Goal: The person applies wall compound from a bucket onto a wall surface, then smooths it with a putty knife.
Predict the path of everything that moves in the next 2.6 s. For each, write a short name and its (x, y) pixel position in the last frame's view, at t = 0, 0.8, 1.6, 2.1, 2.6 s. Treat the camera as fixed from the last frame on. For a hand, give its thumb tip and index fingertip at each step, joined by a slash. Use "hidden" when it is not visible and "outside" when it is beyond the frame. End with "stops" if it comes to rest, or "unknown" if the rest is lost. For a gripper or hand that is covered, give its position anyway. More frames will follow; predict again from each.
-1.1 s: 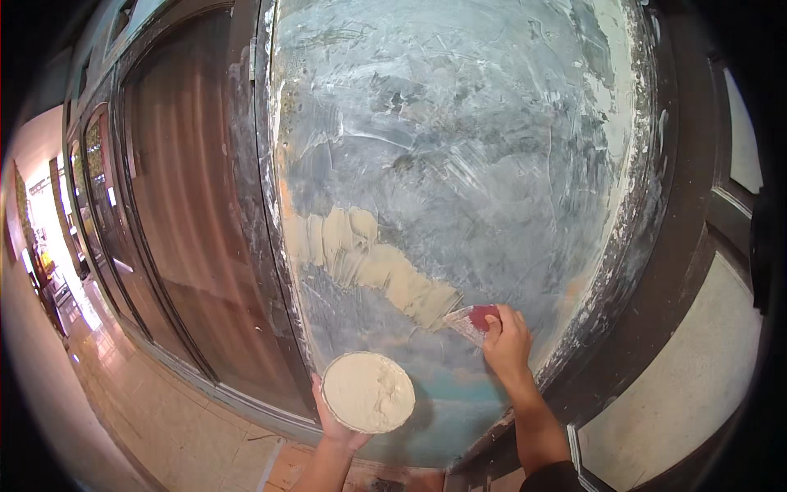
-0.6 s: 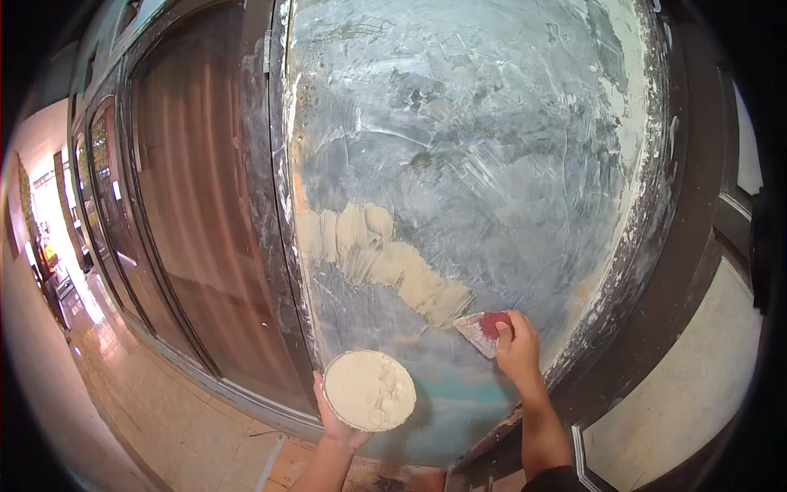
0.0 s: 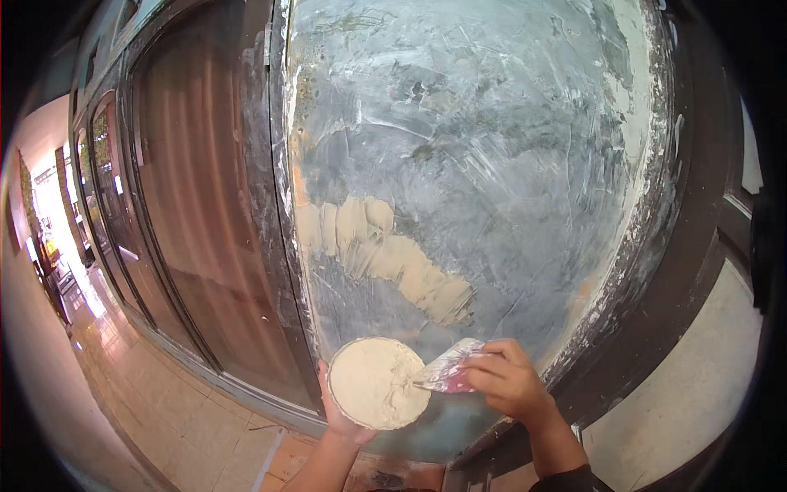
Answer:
red putty knife: (453, 368) (457, 363) (496, 334) (494, 322) (497, 317)
right hand: (478, 378)/(474, 373) (463, 390)/(461, 387) (512, 323)/(516, 312) (511, 315)/(515, 303) (511, 313)/(516, 302)

